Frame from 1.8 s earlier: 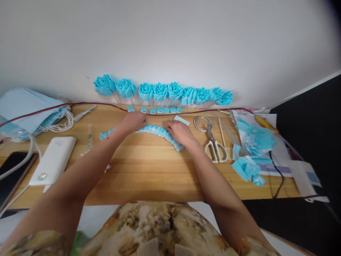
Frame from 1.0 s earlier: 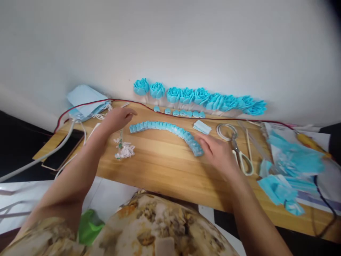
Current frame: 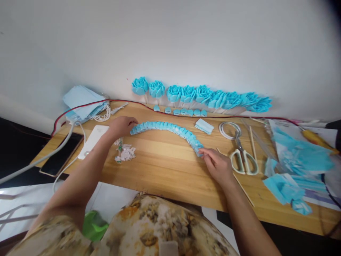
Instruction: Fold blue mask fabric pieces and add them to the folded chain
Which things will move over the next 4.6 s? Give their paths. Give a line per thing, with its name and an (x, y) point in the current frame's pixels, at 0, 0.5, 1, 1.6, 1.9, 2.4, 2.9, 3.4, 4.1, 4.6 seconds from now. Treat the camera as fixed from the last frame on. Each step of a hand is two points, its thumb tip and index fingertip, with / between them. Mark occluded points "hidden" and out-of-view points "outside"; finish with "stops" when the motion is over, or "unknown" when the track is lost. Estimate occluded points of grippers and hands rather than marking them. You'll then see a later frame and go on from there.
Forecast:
curved chain of folded blue mask fabric: (167, 127) (168, 127) (168, 127) (170, 127) (171, 127) (173, 126) (173, 126) (173, 127) (174, 128) (177, 127)
left hand: (132, 123)/(136, 124) (138, 121)/(142, 122) (146, 119)/(149, 120) (154, 119)/(156, 121) (158, 119)/(159, 122) (164, 117)/(164, 120) (168, 119)/(169, 122) (173, 122)/(174, 125) (182, 125)/(182, 128) (149, 116)/(152, 117)
right hand: (206, 154)/(198, 151) (207, 154)/(198, 150) (207, 155)/(198, 151) (208, 155)/(199, 151) (209, 155)/(200, 151) (210, 155)/(201, 151) (210, 156)/(202, 151) (211, 156)/(202, 151) stops

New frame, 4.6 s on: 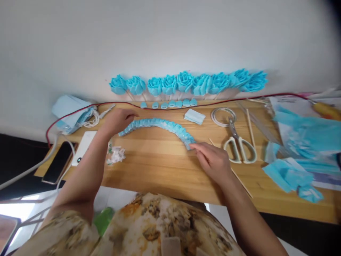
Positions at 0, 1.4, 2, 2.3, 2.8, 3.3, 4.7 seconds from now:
curved chain of folded blue mask fabric: (158, 123) (155, 123) (155, 124) (155, 124) (151, 124) (148, 126) (153, 125)
left hand: (132, 115)/(137, 116) (116, 122)/(122, 122) (110, 126)/(116, 125) (109, 124)/(116, 125) (106, 129)/(113, 129) (108, 131)/(116, 131) (120, 125)/(126, 125)
right hand: (199, 150)/(188, 146) (196, 149)/(187, 147) (194, 156)/(189, 155) (188, 169)/(187, 173) (177, 136)/(179, 119) (174, 139)/(172, 124) (176, 134)/(175, 125)

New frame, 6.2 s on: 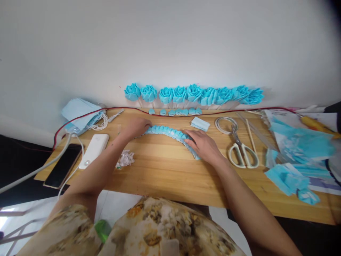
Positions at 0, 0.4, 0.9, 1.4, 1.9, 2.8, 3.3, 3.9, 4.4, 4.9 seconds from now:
left hand: (147, 124)/(151, 126) (152, 124)/(155, 128) (159, 122)/(159, 126) (162, 122)/(163, 126) (167, 123)/(168, 127) (177, 129)/(177, 132) (181, 130)/(179, 134) (188, 133)/(190, 136) (193, 140)/(195, 143) (196, 141)/(194, 145)
right hand: (185, 139)/(183, 132) (185, 140)/(183, 132) (185, 140)/(183, 131) (185, 140)/(183, 132) (185, 140)/(183, 131) (195, 130)/(192, 123) (198, 128)/(195, 123) stops

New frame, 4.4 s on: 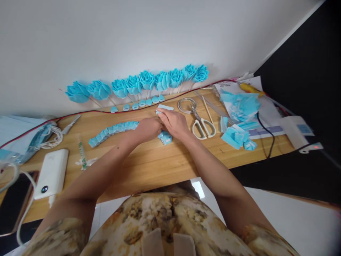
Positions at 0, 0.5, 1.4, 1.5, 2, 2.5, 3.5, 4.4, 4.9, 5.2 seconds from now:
curved chain of folded blue mask fabric: (135, 125) (135, 125) (130, 127) (130, 127) (129, 127) (131, 126) (128, 126) stops
left hand: (159, 127)/(163, 130) (162, 128)/(163, 131) (158, 150)/(163, 145) (158, 149)/(163, 144) (158, 150)/(162, 148) stops
right hand: (158, 113)/(156, 109) (159, 113)/(156, 109) (178, 133)/(174, 133) (178, 136)/(173, 135) (170, 141)/(167, 136) (170, 141)/(167, 136) (171, 140)/(170, 142) stops

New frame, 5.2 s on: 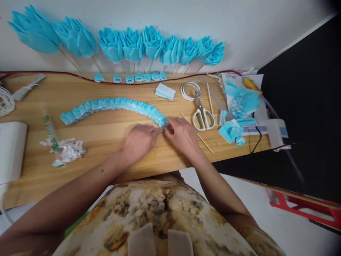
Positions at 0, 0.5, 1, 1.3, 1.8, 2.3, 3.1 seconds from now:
right hand: (168, 127)/(167, 127) (169, 127)/(168, 127) (168, 127)/(168, 127) (170, 126)/(170, 127) (169, 127)/(168, 129) (174, 126)/(173, 128) (171, 126)/(170, 129)

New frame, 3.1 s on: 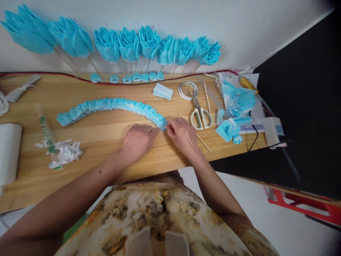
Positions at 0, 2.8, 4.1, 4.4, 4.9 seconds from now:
left hand: (154, 134)/(156, 133) (90, 156)/(97, 151) (152, 138)/(156, 135) stops
right hand: (169, 126)/(168, 128) (197, 96)/(198, 94) (198, 95)/(198, 95) (200, 93)/(199, 94) (202, 93)/(199, 94)

